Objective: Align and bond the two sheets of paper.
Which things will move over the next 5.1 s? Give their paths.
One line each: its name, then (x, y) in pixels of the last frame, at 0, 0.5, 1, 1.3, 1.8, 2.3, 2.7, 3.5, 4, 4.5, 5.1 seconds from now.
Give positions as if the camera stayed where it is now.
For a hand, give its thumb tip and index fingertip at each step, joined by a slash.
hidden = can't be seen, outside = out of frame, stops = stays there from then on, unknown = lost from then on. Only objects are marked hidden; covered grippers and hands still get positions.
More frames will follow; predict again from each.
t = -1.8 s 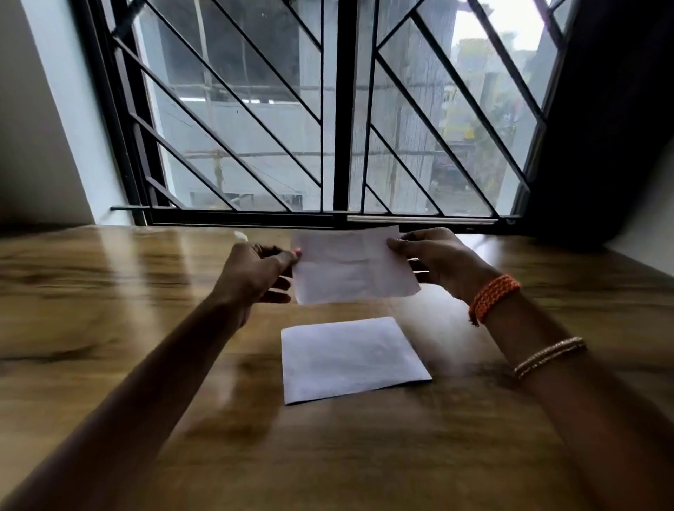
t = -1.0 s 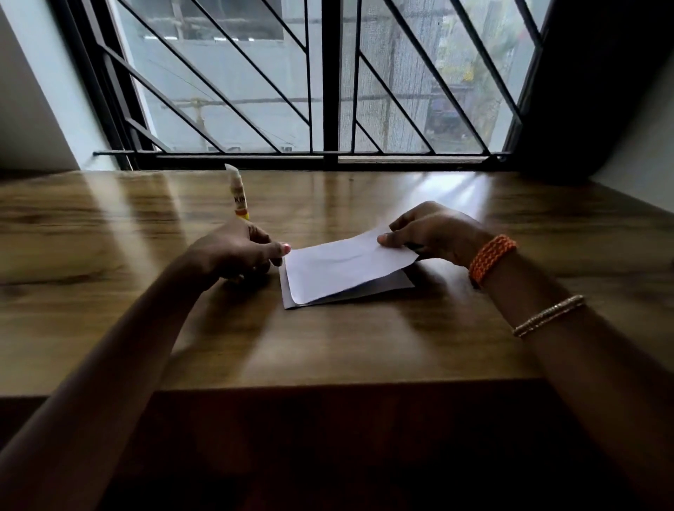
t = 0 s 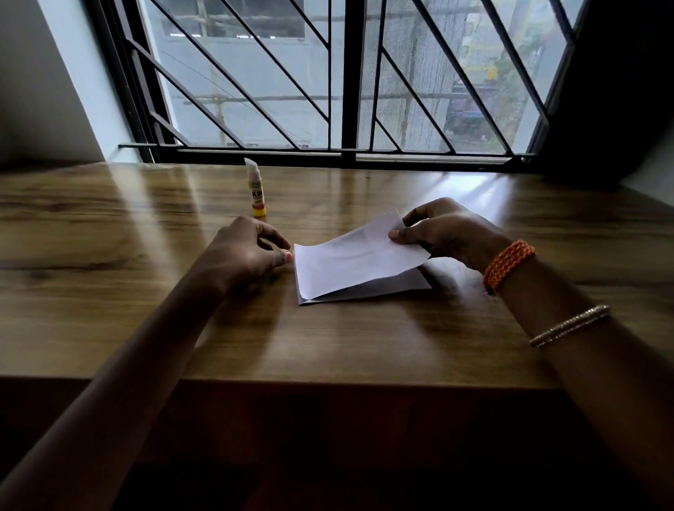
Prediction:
white paper sheet: (356, 258) (358, 260) (358, 263) (357, 263) (357, 263) (358, 268) (340, 262) (357, 269) (321, 266) (322, 273) (319, 276)
left hand: (294, 254)/(296, 247) (294, 251)/(300, 237) (321, 278)/(316, 245) (315, 284)/(318, 250) (306, 297)/(316, 252) (305, 295)/(313, 251) (306, 293)/(312, 251) (306, 294)/(306, 249) (308, 289)/(279, 233) (309, 293)/(278, 235) (307, 290)/(296, 246)
right hand: (389, 240)/(394, 237) (388, 237)/(394, 232) (388, 241)/(395, 236) (389, 243)/(395, 238) (385, 251)/(399, 233) (386, 253)/(402, 228) (330, 270)/(355, 218) (411, 281)/(420, 217) (324, 272)/(301, 275) (318, 274)/(298, 255) (315, 252)/(307, 231)

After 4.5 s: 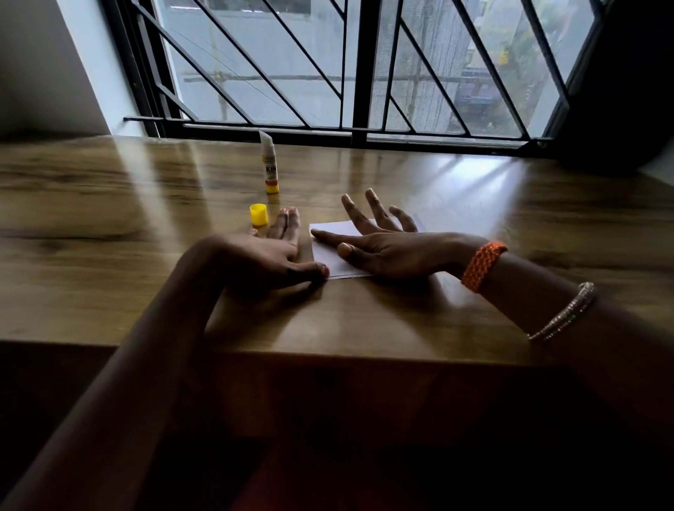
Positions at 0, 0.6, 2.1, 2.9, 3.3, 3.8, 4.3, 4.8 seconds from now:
white paper sheet: (339, 251) (334, 255) (395, 235) (371, 257) (370, 251) (366, 222) (356, 153) (376, 137)
left hand: (326, 271)/(293, 212) (323, 268)/(311, 223) (393, 242)/(380, 211) (340, 221)/(321, 207) (350, 205)/(337, 197) (318, 161)/(322, 147) (317, 163)/(315, 159) (289, 165)/(298, 158)
right hand: (336, 251)/(314, 232) (331, 230)/(322, 209) (405, 249)/(418, 221) (357, 196)/(374, 201) (349, 197)/(346, 177) (363, 183)/(372, 187) (402, 127)/(401, 139) (402, 175)/(418, 155)

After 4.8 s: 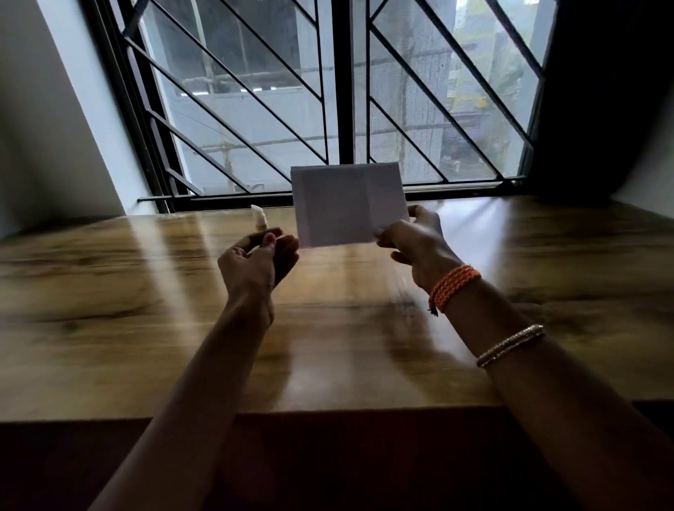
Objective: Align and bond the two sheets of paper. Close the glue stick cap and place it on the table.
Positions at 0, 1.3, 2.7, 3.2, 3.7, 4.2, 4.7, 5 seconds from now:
white paper sheet: (348, 204) (323, 212) (400, 312) stops
glue stick: (259, 218) (259, 218) (254, 222) (274, 200) (310, 195) (308, 189) (303, 183) (301, 186)
left hand: (275, 235)/(282, 229) (318, 250)/(311, 240) (273, 240)/(243, 229) (285, 203)/(284, 215) (310, 205)/(320, 207) (310, 197)/(327, 199) (311, 192)/(325, 197) (309, 194)/(321, 191)
right hand: (376, 232)/(389, 213) (329, 243)/(331, 252) (319, 230)/(323, 232) (329, 217)/(327, 213) (331, 216)/(338, 211) (322, 199)/(335, 200) (335, 211)/(323, 196) (325, 194)/(325, 198)

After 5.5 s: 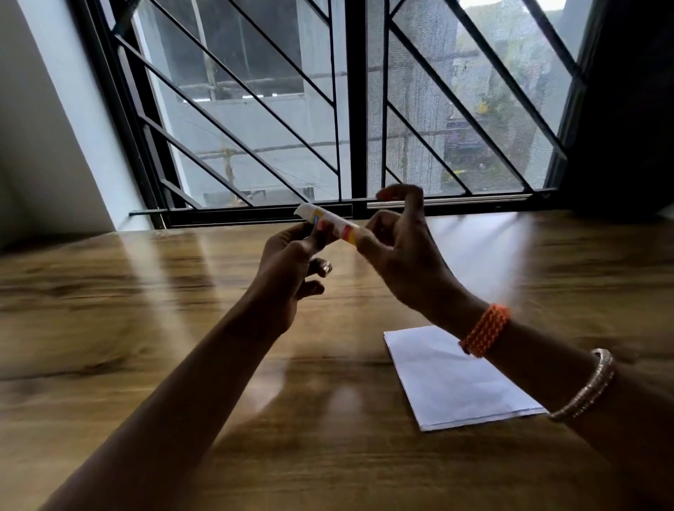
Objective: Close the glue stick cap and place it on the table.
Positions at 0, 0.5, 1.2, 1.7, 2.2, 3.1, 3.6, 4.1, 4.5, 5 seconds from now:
glue stick: (330, 223) (333, 221) (339, 231) (323, 230) (328, 230) (330, 240) (335, 241) (322, 234) (323, 244) (339, 242)
left hand: (331, 218)/(346, 225) (332, 217)/(347, 218) (336, 225)/(352, 238) (339, 230)/(342, 243) (326, 235)/(335, 224) (334, 248)/(339, 234) (336, 248)/(354, 248) (334, 223)/(357, 230) (346, 239)/(352, 247) (334, 230)/(350, 239)
right hand: (351, 227)/(372, 196) (352, 223)/(355, 228) (351, 243)/(358, 235) (363, 246)/(343, 228) (360, 234)/(349, 257) (353, 242)/(360, 246) (368, 239)/(344, 235) (342, 239)/(365, 248) (365, 262)/(349, 255) (345, 260)/(349, 254)

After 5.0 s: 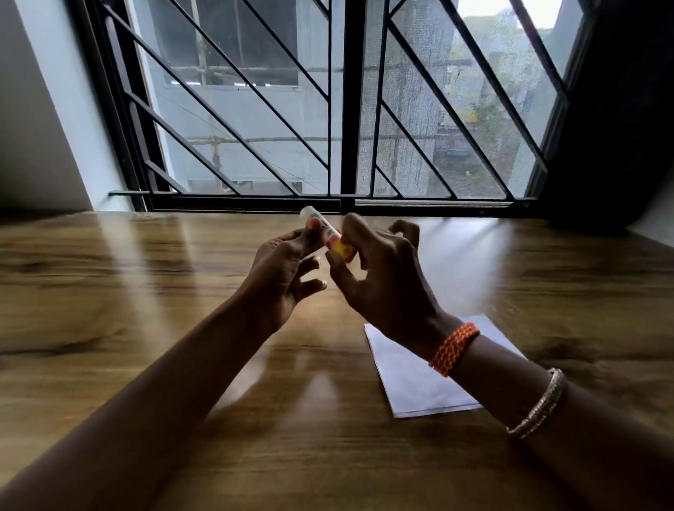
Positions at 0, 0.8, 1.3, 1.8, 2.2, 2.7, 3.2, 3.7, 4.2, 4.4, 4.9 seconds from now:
glue stick: (326, 233) (317, 223) (317, 226) (324, 219) (313, 222) (319, 223) (321, 226) (260, 225) (265, 241) (294, 236) (324, 239)
yellow glue stick cap: (242, 303) (242, 303) (242, 303) (242, 303) (242, 303) (242, 303) (242, 303) (242, 303) (264, 296) (331, 239) (349, 235)
left hand: (322, 221)/(337, 231) (329, 220)/(335, 235) (331, 223)/(342, 233) (331, 227)/(346, 227) (327, 220)/(337, 232) (323, 225)/(331, 225) (326, 221)/(337, 239) (265, 234)/(264, 227) (271, 252)/(265, 241) (299, 246)/(292, 232) (307, 249)/(314, 231)
right hand: (331, 250)/(336, 244) (341, 247)/(334, 229) (336, 235)/(352, 242) (345, 221)/(363, 232) (347, 243)/(339, 226) (346, 224)/(348, 235) (344, 242)/(342, 227) (344, 260)/(311, 248) (258, 298)/(266, 284) (315, 241)/(330, 234) (334, 245)/(337, 232)

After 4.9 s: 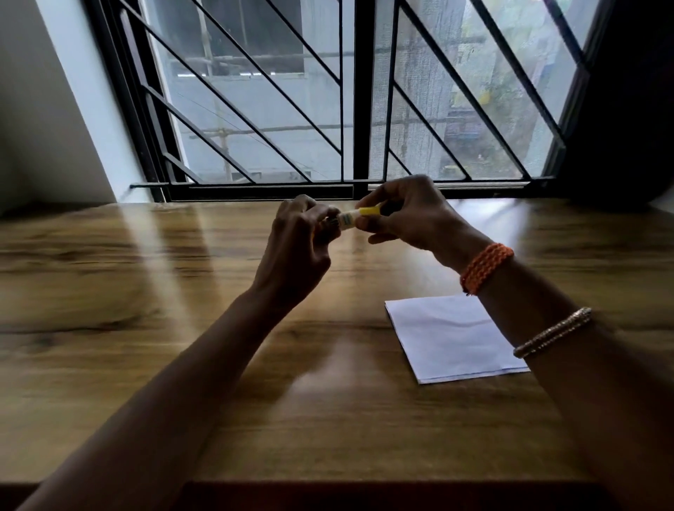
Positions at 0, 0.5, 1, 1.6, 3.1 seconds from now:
white paper sheet: (453, 337) (453, 337) (484, 344) (492, 328) (393, 259)
glue stick: (343, 220) (374, 243) (343, 247) (340, 250) (333, 239)
yellow glue stick cap: (370, 214) (395, 245) (352, 227) (339, 221) (332, 218)
left hand: (327, 230)/(334, 212) (358, 242)/(363, 229) (338, 255)/(342, 246) (336, 255)/(345, 246) (345, 253)/(334, 244)
right hand: (354, 225)/(356, 213) (389, 250)/(384, 259) (411, 348)/(389, 298) (398, 311)/(409, 303) (357, 232)/(372, 229)

